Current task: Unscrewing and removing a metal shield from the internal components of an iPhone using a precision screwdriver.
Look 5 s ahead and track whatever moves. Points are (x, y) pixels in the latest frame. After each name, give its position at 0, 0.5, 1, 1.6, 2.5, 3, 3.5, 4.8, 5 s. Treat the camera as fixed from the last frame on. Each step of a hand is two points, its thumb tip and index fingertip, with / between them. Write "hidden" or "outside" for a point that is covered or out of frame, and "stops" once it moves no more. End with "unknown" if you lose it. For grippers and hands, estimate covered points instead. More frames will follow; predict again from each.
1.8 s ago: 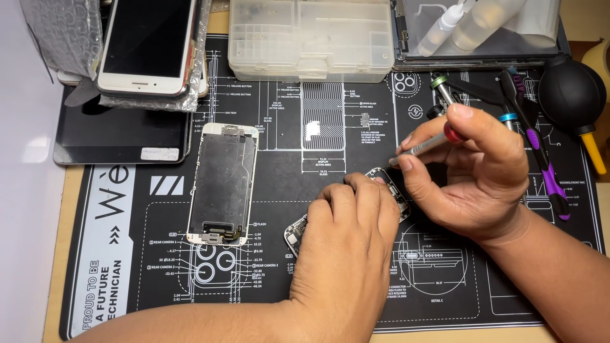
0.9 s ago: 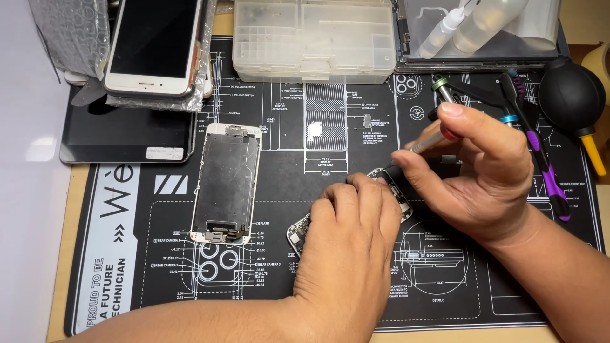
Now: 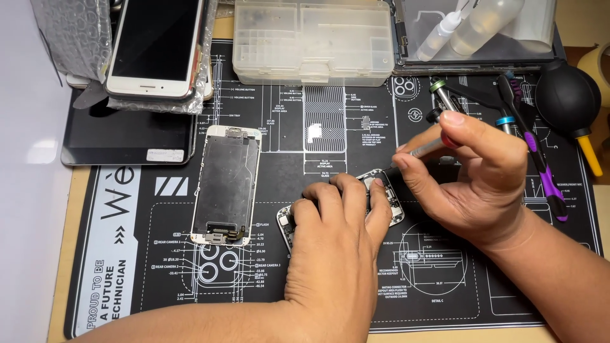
red-capped precision screwdriver: (426, 148) (424, 142) (472, 87) (453, 90) (454, 99) (452, 97) (454, 96) (455, 98) (461, 101)
opened iPhone body with exposed battery: (340, 212) (340, 211) (349, 206) (356, 206) stops
left hand: (372, 251)/(377, 181) (378, 250)/(363, 183) (380, 249)/(374, 176) (383, 253)/(385, 182) (383, 252)/(384, 184) stops
right hand: (403, 158)/(456, 123) (409, 157)/(457, 110) (451, 99)/(538, 47) (434, 103)/(503, 53) (430, 106)/(503, 54) (427, 106)/(498, 52) (433, 103)/(504, 48) (435, 105)/(504, 49) (440, 110)/(513, 56)

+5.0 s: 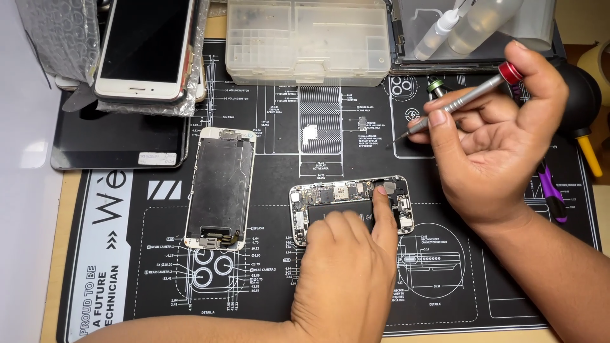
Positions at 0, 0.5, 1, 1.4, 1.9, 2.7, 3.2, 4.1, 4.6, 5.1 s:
red-capped precision screwdriver: (458, 103) (442, 158) (432, 160) (427, 158) (426, 156) (423, 161) (422, 164) (421, 158) (420, 163) (416, 162)
left hand: (373, 248)/(382, 190) (362, 258)/(380, 190) (363, 260)/(378, 191) (363, 259)/(379, 191) (364, 259)/(379, 190) (364, 259)/(378, 190) (365, 260)/(378, 191) (366, 260)/(378, 191) (367, 259)/(378, 189) (372, 257)/(378, 190)
right hand: (437, 112)/(511, 57) (425, 167)/(494, 123) (419, 170)/(480, 129) (419, 167)/(472, 129) (418, 168)/(468, 125) (408, 173)/(460, 134) (404, 177)/(457, 140) (394, 173)/(448, 135) (401, 170)/(445, 141) (400, 171)/(443, 140)

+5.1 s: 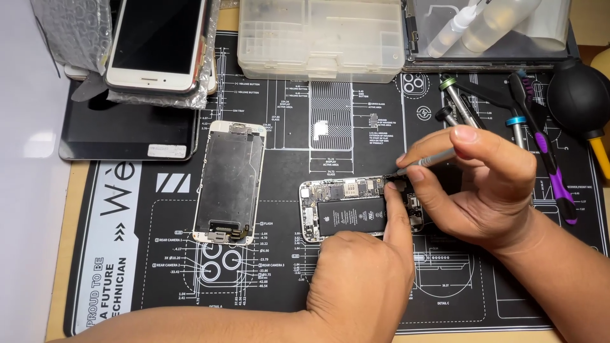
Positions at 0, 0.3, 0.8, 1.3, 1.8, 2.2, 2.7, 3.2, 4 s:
red-capped precision screwdriver: (434, 159) (433, 166) (483, 173) (452, 114) (435, 143) (437, 146) (438, 137) stops
opened iPhone body with exposed battery: (361, 207) (361, 206) (361, 207) (367, 207) (371, 207) (372, 208) (377, 195) (380, 197) (382, 197)
left hand: (381, 254)/(388, 187) (395, 249)/(398, 195) (400, 236)/(389, 235) (383, 233)/(362, 177) (385, 237)/(371, 178) (391, 198)/(366, 200) (394, 182)/(379, 183) (395, 174)/(384, 184) (400, 176)/(379, 190)
right hand: (414, 168)/(465, 136) (414, 176)/(465, 150) (454, 169)/(589, 144) (453, 125)/(449, 99) (443, 160)/(440, 136) (443, 159)/(444, 135) (410, 189)/(401, 150) (413, 182)/(404, 154) (415, 177)/(405, 147)

